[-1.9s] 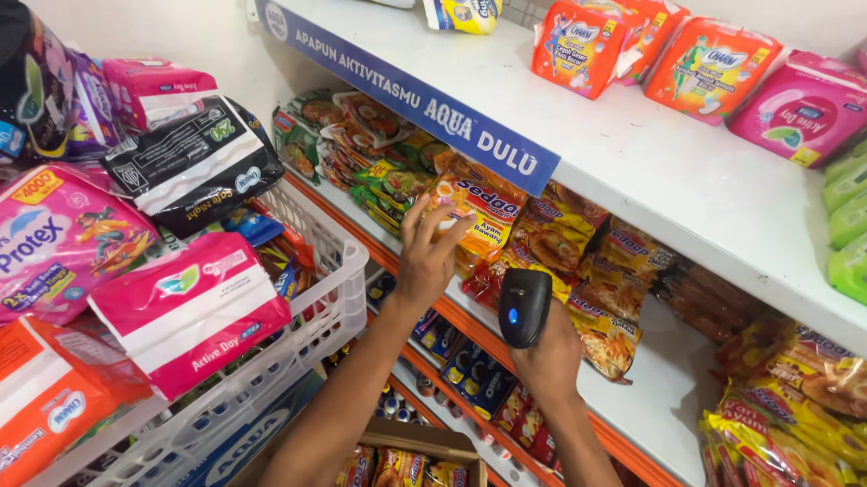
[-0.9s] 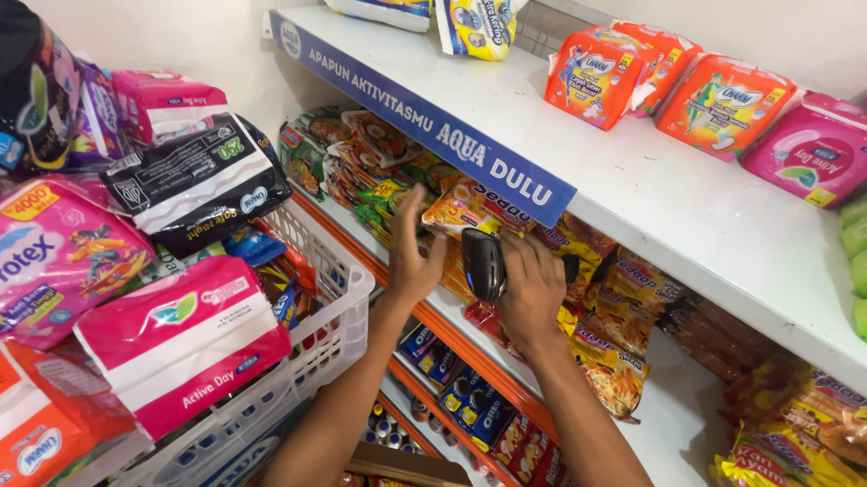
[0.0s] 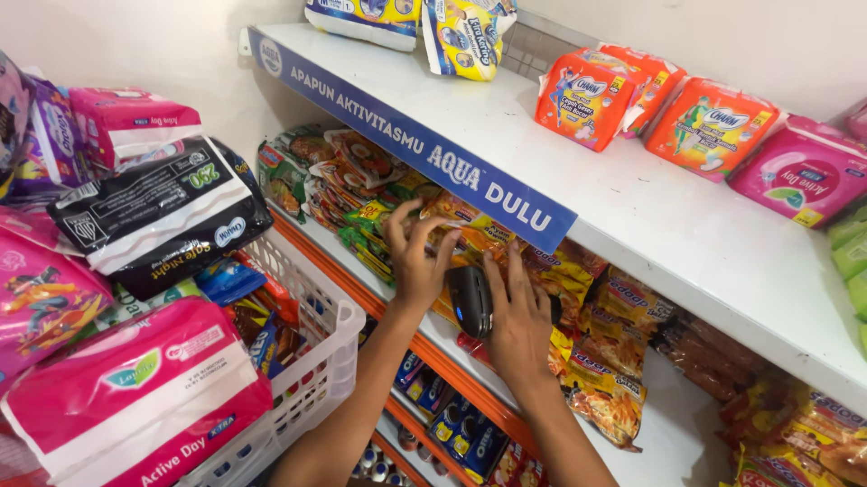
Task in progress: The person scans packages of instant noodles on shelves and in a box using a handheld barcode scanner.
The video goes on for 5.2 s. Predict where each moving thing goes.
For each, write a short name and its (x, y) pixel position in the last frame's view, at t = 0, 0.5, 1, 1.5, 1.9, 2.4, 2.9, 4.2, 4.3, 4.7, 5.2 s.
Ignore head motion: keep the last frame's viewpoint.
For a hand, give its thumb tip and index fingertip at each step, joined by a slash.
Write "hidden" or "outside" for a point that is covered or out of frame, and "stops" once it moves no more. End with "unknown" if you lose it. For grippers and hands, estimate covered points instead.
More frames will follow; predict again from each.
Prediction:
black handheld barcode scanner: (470, 299) (472, 281) (476, 298) (462, 435) outside outside outside outside outside outside outside
yellow and red noodle packet: hidden hidden hidden hidden outside outside outside (452, 480) (446, 473) (438, 449) (447, 461)
left hand: (459, 231)/(440, 215) (453, 246)/(464, 211) (463, 272)/(465, 220) (431, 404)/(435, 392) outside outside outside outside/(438, 477) (426, 485)/(438, 475) (412, 460)/(441, 452) outside/(455, 469)
right hand: (494, 308)/(490, 255) (477, 302)/(500, 242) (477, 320)/(499, 257) (471, 425)/(483, 396) outside outside outside outside outside outside outside

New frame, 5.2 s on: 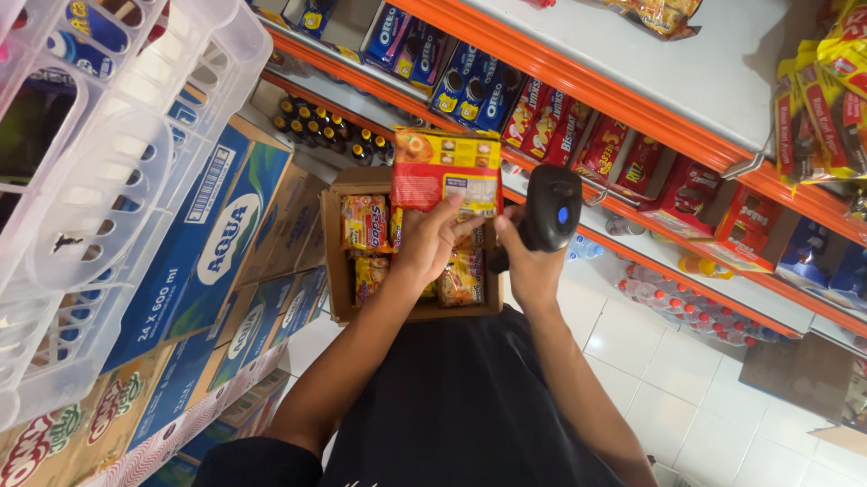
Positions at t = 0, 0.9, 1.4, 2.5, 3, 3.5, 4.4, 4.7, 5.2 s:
black handheld barcode scanner: (551, 208) (500, 241) (491, 241) (563, 196) (561, 199) (530, 243) (504, 258) (579, 218) (633, 87)
yellow and red noodle packet: (447, 172) (436, 154) (438, 154) (451, 175) (458, 180) (437, 153) (446, 162) (486, 200) (514, 80)
left hand: (454, 200)/(459, 179) (448, 183)/(448, 162) (452, 190)/(453, 163) (459, 203)/(466, 185) (459, 201)/(471, 190) (452, 184)/(458, 164) (450, 189)/(465, 170) (481, 219)/(463, 176) (460, 116)/(507, 79)
right hand: (499, 223)/(512, 213) (473, 259)/(475, 261) (463, 264)/(467, 264) (508, 214)/(529, 198) (509, 213)/(531, 197) (504, 256)/(508, 230) (476, 283)/(480, 277) (526, 248)/(539, 213) (579, 114)/(608, 75)

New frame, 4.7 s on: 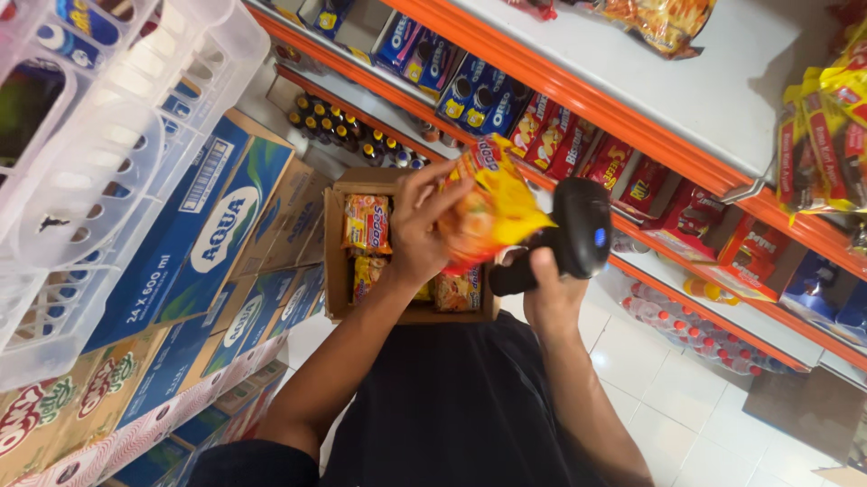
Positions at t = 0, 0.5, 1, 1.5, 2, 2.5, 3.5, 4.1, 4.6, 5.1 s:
black handheld barcode scanner: (580, 227) (638, 101) (589, 40) outside outside (506, 45) (514, 252) (500, 224) (486, 238) (520, 251)
yellow and red noodle packet: (488, 206) (502, 93) outside outside outside outside stops
yellow and black noodle packet: (458, 291) (458, 291) (458, 291) (458, 291) (458, 291) (458, 291) (466, 267) (428, 231) (418, 242) (441, 232)
left hand: (483, 223)/(467, 181) (465, 122)/(510, 90) outside (478, 29)/outside (475, 29)/outside (463, 96)/(458, 62) (464, 272)/(449, 239) (403, 228)/(429, 236) (395, 251)/(405, 237) (433, 257)/(436, 232)
right hand: (526, 254)/(541, 220) (583, 125)/(613, 88) (580, 58)/outside outside outside (549, 58)/outside (497, 265)/(496, 257) (469, 240)/(474, 228) (453, 261)/(465, 237) (482, 267)/(499, 242)

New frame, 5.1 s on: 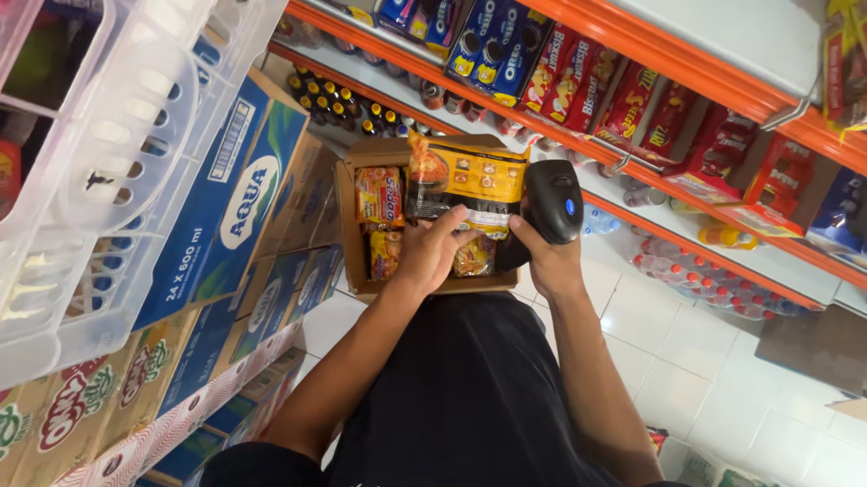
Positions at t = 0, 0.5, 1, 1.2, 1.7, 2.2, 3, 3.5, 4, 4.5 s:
black handheld barcode scanner: (553, 202) (583, 201) (591, 201) (597, 200) (572, 234) (561, 241) (861, 116) outside outside outside
yellow and black noodle packet: (466, 184) (492, 171) (495, 173) (498, 171) (474, 152) (483, 156) outside outside outside outside
left hand: (458, 211)/(459, 186) (495, 199)/(489, 171) (492, 198)/(494, 179) (495, 196)/(499, 181) (481, 181)/(477, 163) (492, 185)/(467, 153) (660, 82)/(743, 44) (697, 3)/outside outside outside
right hand: (512, 220)/(529, 194) (539, 225)/(551, 202) (540, 222)/(558, 199) (542, 223)/(560, 201) (542, 248)/(543, 232) (519, 263)/(520, 248) (778, 98)/outside (814, 6)/outside outside outside

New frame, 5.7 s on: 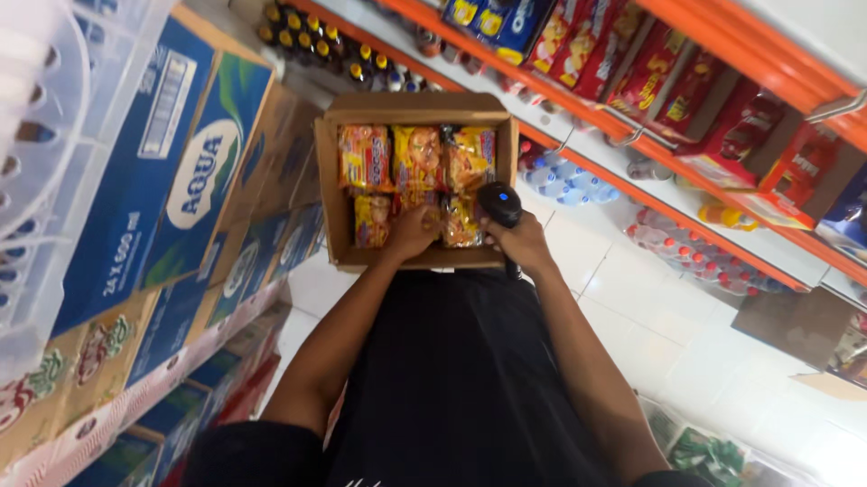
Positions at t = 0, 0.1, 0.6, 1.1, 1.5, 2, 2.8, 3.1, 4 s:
black handheld barcode scanner: (499, 206) (504, 207) (509, 209) (531, 180) (539, 141) (532, 139) (552, 161) (567, 160) (577, 165)
yellow and black noodle packet: (462, 223) (462, 223) (462, 215) (457, 182) (440, 163) (416, 176) (401, 185) (403, 194) (430, 205)
left hand: (444, 221)/(435, 210) (454, 215)/(442, 206) (455, 184)/(456, 195) (420, 172)/(425, 179) (416, 181)/(421, 192) (398, 172)/(416, 161) (433, 162)/(437, 146) (438, 165)/(453, 150) (460, 194)/(469, 175)
right hand: (485, 225)/(488, 229) (486, 226)/(490, 231) (492, 223)/(492, 217) (496, 201)/(511, 188) (499, 176)/(516, 134) (489, 169)/(508, 143) (490, 184)/(513, 158) (495, 182)/(526, 152) (513, 197)/(542, 162)

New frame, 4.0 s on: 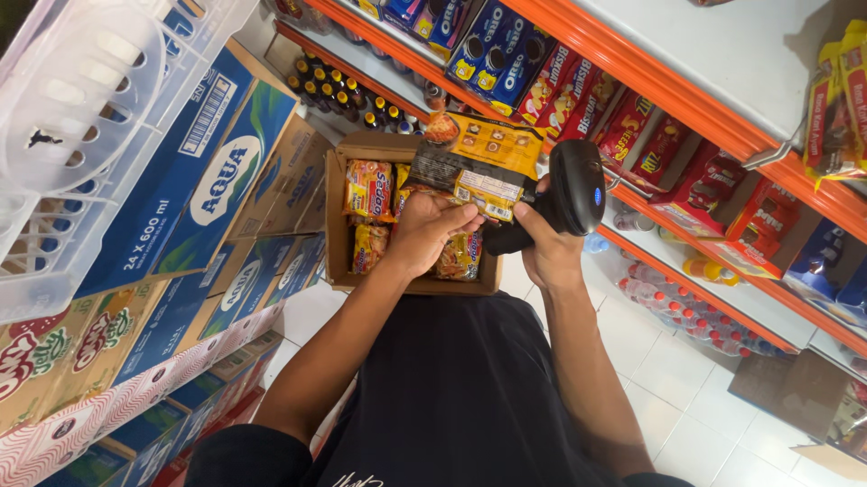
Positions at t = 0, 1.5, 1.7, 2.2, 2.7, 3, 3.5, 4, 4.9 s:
black handheld barcode scanner: (574, 187) (517, 234) (536, 231) (712, 160) (740, 70) (755, 29) outside outside (522, 251)
yellow and black noodle packet: (475, 164) (451, 132) (463, 140) (635, 152) outside outside outside outside hidden
left hand: (471, 208)/(478, 193) (462, 174)/(465, 156) (472, 178)/(468, 152) (549, 176)/(601, 153) (662, 50)/(722, 18) (643, 44)/outside outside outside (469, 268)/(460, 256)
right hand: (517, 212)/(544, 183) (480, 258)/(487, 249) (489, 253)/(494, 236) (632, 169)/(680, 127) (720, 86)/(791, 56) (732, 51)/(785, 17) (724, 17)/outside (714, 5)/outside (506, 264)/(508, 264)

